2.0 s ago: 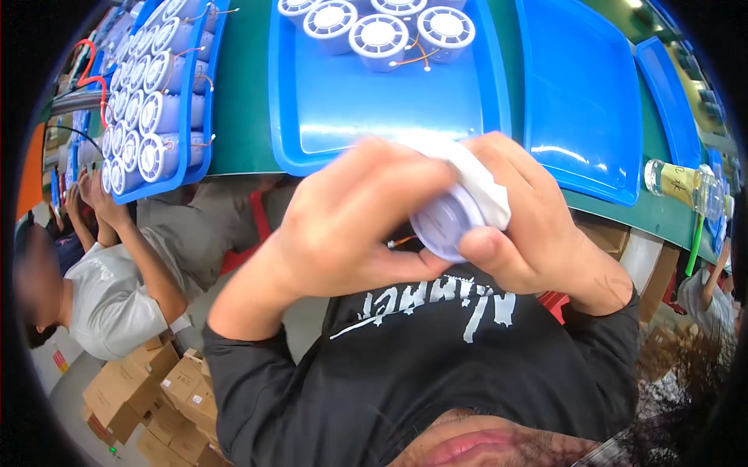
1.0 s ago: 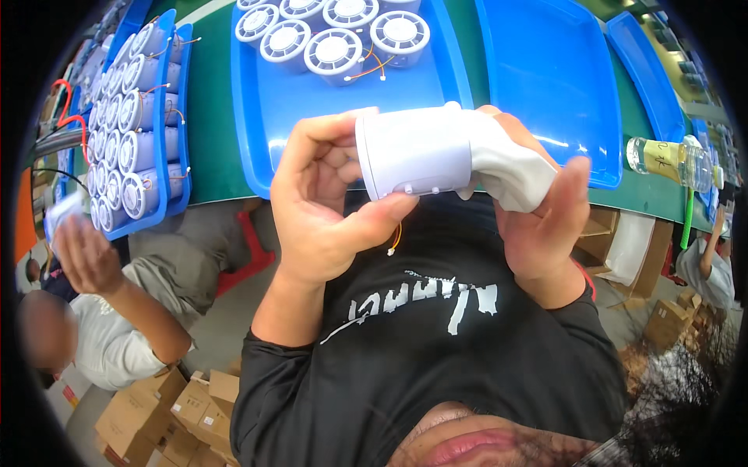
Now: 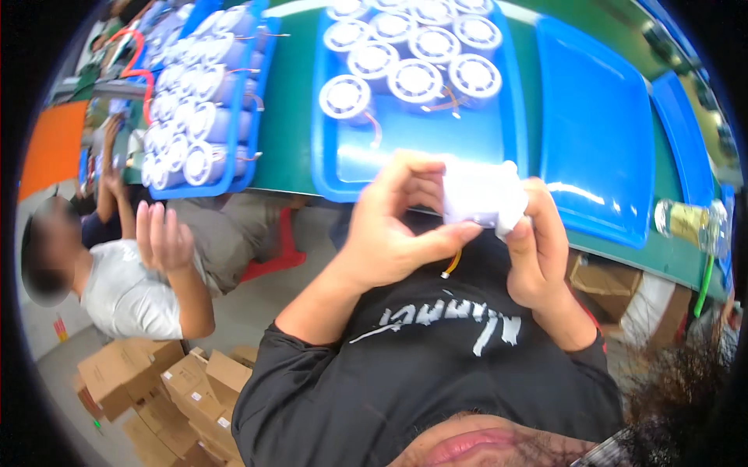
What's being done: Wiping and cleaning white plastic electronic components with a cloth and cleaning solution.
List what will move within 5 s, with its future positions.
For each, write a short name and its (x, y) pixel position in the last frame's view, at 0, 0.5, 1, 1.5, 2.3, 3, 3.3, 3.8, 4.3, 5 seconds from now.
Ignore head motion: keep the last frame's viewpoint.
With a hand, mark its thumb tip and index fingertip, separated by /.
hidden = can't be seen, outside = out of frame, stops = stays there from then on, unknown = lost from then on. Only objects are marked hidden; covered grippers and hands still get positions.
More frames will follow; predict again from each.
white cylindrical component with wire: (477, 194) (492, 169) (486, 171) (478, 180) (478, 177) (490, 174) (442, 136) (452, 150) (461, 161) (453, 156)
white cloth: (511, 204) (528, 177) (520, 175) (512, 181) (511, 175) (518, 167) (479, 139) (486, 165) (500, 183) (485, 169)
white cylindrical component with wire: (346, 98) (346, 98) (353, 104) (284, 133) stops
blue plastic tray: (418, 99) (418, 99) (418, 99) (418, 99) (409, 86) (424, 84) (434, 102) stops
left hand: (470, 234)/(446, 166) (363, 125)/(331, 100) (366, 122)/(332, 86) (294, 150)/(260, 116) (350, 180)/(325, 139) (377, 171)/(370, 126) (400, 157)/(391, 106) (429, 178)/(417, 114) (441, 195)/(422, 113) (435, 192)/(417, 123)
right hand: (506, 220)/(501, 212) (536, 178)/(512, 153) (530, 170)/(509, 169) (521, 175)/(505, 190) (516, 175)/(496, 166) (522, 158)/(505, 156) (479, 149)/(476, 150) (476, 170)/(479, 164) (483, 188)/(497, 178) (487, 154)/(481, 171)

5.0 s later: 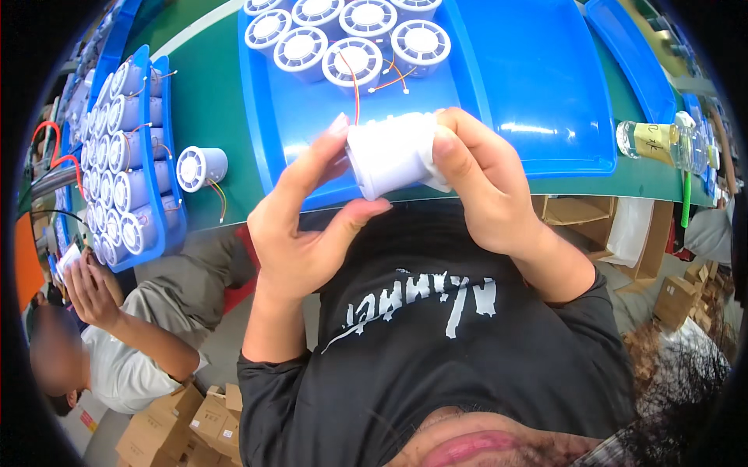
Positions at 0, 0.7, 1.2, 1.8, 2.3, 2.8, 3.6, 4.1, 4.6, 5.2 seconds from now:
white cylindrical component with wire: (393, 155) (395, 170) (391, 183) (357, 156) (327, 180) (283, 219) (318, 175) (356, 183) (349, 190) (354, 185)
white cloth: (435, 163) (443, 168) (356, 129) (537, 154) hidden hidden (413, 121) (344, 120) (446, 119) (430, 167)
blue plastic tray: (538, 82) (538, 82) (538, 82) (535, 73) outside hidden hidden (96, 181) stops
left hand: (381, 201)/(338, 126) (367, 207)/(353, 147) (365, 221)/(290, 144) (348, 197)/(262, 127) (329, 225)/(214, 168) (298, 254)/(192, 225) (308, 214)/(247, 177) (333, 213)/(308, 198) (329, 216)/(318, 237) (327, 198)/(331, 237)
right hand: (434, 146)/(431, 165) (434, 107)/(400, 126) (426, 181)/(409, 140) (543, 167)/(543, 145) unknown

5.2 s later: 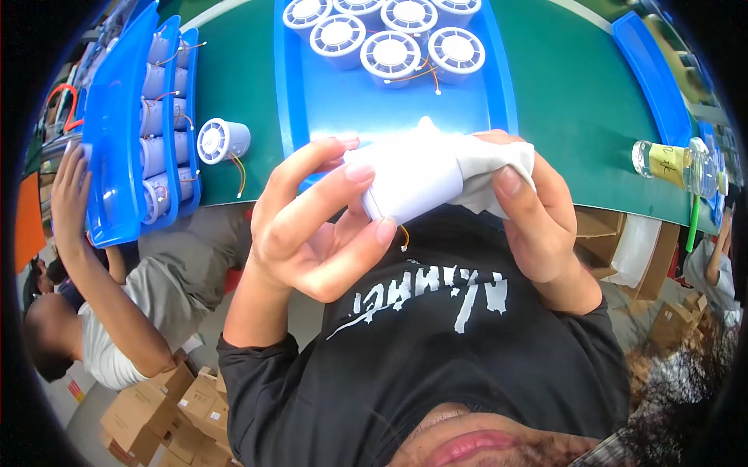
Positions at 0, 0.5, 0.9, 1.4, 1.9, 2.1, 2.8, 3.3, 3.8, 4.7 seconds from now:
white cylindrical component with wire: (408, 175) (400, 184) (390, 186) (401, 182) (335, 131) (331, 81) (358, 90) stops
white cloth: (491, 169) (484, 177) (483, 161) (500, 132) (494, 170) (452, 183) (392, 244) (398, 235) (420, 222) (467, 214)
white cylindrical component with wire: (222, 140) (222, 140) (222, 140) (222, 140) (222, 140) (222, 140) (222, 140) (221, 143) (246, 131) (460, 267)
left hand: (373, 185)/(391, 225) (367, 187)/(386, 245) (362, 180)/(388, 250) (366, 184)/(401, 247) (322, 163)/(340, 118) (334, 109)/(333, 56) (231, 150)/(212, 112) (217, 158)/(207, 115) (249, 158)/(222, 111) (429, 279)/(469, 247)
right hand: (510, 170)/(464, 144) (505, 180)/(455, 153) (519, 144)/(465, 126) (537, 153)/(486, 117) (525, 155)/(496, 131) (482, 171)/(453, 149) (411, 221)/(383, 228) (419, 212)/(388, 222) (459, 191)/(417, 192) (457, 242)/(439, 251)

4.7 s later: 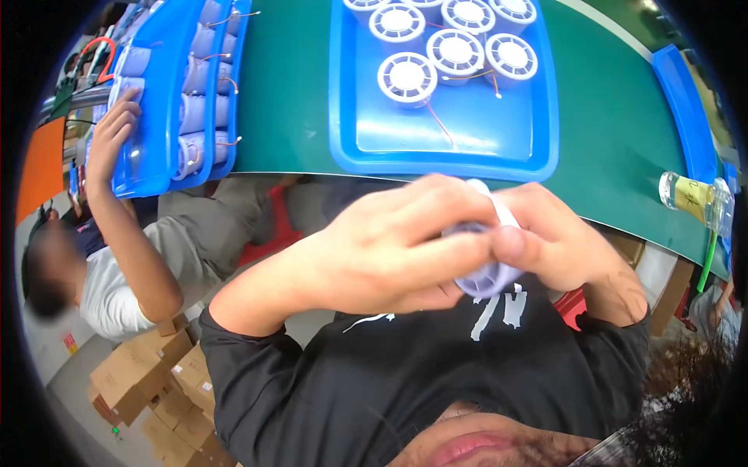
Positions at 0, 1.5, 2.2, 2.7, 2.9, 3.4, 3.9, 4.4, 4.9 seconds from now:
white cloth: (497, 208) (532, 150) (504, 166) (499, 148) (498, 147) (487, 166) (521, 155) (526, 151) (548, 139)
white cylindrical component with wire: (485, 259) (478, 132) (459, 146) (449, 134) (444, 130) (435, 155) (464, 153) (469, 152) (439, 95)
left hand: (450, 270)/(496, 240) (441, 186)/(426, 93) (434, 185)/(409, 91) (431, 176)/(407, 86) (419, 168)/(401, 86) (409, 184)/(392, 128) (436, 186)/(413, 135) (444, 182)/(394, 132) (428, 118)/(445, 73)
right hand: (486, 231)/(465, 243) (503, 165)/(505, 150) (474, 189)/(495, 163) (469, 168)/(488, 147) (464, 156)/(476, 145) (475, 165)/(462, 128) (542, 136)/(498, 116) (550, 140)/(504, 120) (588, 147)/(557, 113)

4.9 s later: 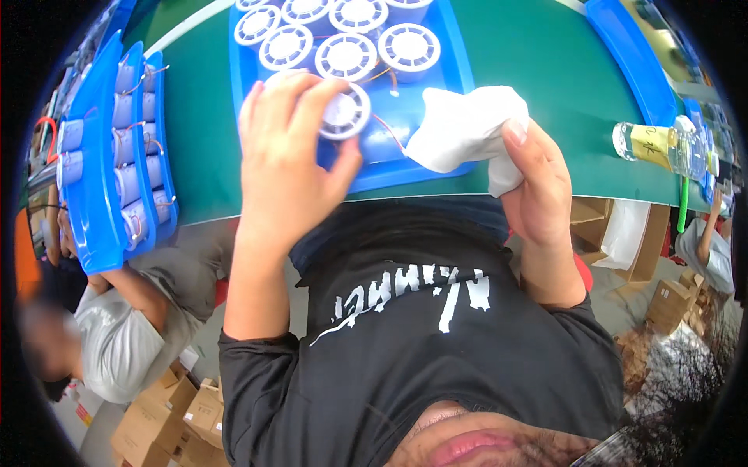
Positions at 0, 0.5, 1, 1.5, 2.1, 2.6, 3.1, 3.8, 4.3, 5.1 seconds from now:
white cloth: (467, 128) (434, 190) (414, 182) (399, 176) (405, 198) (359, 218) (440, 323) (449, 179) (415, 177) (424, 171)
white cylindrical component with wire: (342, 111) (299, 108) stops
white cylindrical component with wire: (69, 167) (69, 167) (69, 167) (62, 173) (73, 184) (321, 201) (428, 291) (346, 168) (353, 185) (366, 182)
left hand: (340, 135)/(343, 86) (424, 209)/(412, 146) (378, 199)/(373, 167) (72, 140)/(58, 147) (90, 197)/(62, 161) (375, 228)/(343, 141) (390, 297)/(427, 260) (364, 209)/(310, 134) (350, 210)/(320, 153) (345, 221)/(320, 139)
right hand: (513, 127)/(476, 96) (452, 195)/(435, 143) (512, 179)/(394, 155) (426, 158)/(391, 145) (448, 159)/(398, 154) (384, 223)/(348, 172) (425, 240)/(403, 269) (496, 172)/(400, 152) (408, 148)/(399, 173) (405, 198)/(425, 185)

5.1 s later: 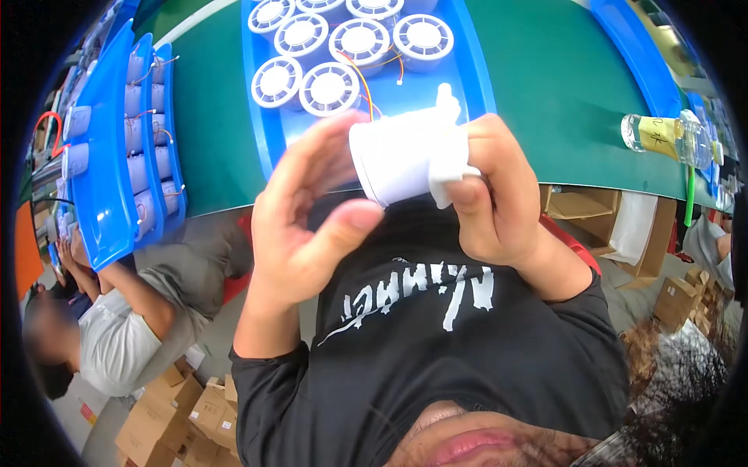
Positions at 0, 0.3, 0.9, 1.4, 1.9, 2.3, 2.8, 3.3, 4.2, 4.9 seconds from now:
white cloth: (450, 152) (446, 174) (427, 171) (433, 144) (440, 141) (439, 153) (438, 138) (358, 131) (521, 137) (449, 124)
white cylindrical component with wire: (397, 158) (396, 174) (380, 149) (384, 145) (386, 147) (385, 151) (375, 133) (360, 176) (381, 80) (381, 80)
left hand: (373, 199)/(347, 120) (377, 213)/(362, 132) (371, 197)/(339, 136) (381, 198)/(326, 102) (375, 207)/(335, 112) (361, 201)/(339, 113) (352, 175)/(325, 126) (347, 195)/(302, 129) (444, 219)/(452, 167) (390, 100)/(449, 89)
right hand: (432, 178)/(450, 166) (428, 213)/(448, 193) (416, 145)/(423, 161) (422, 157)/(429, 151) (427, 163)/(439, 159) (419, 184)/(439, 168) (427, 74)/(397, 96) (419, 183)/(406, 114) (549, 131)/(523, 101) (676, 172)/(676, 163)

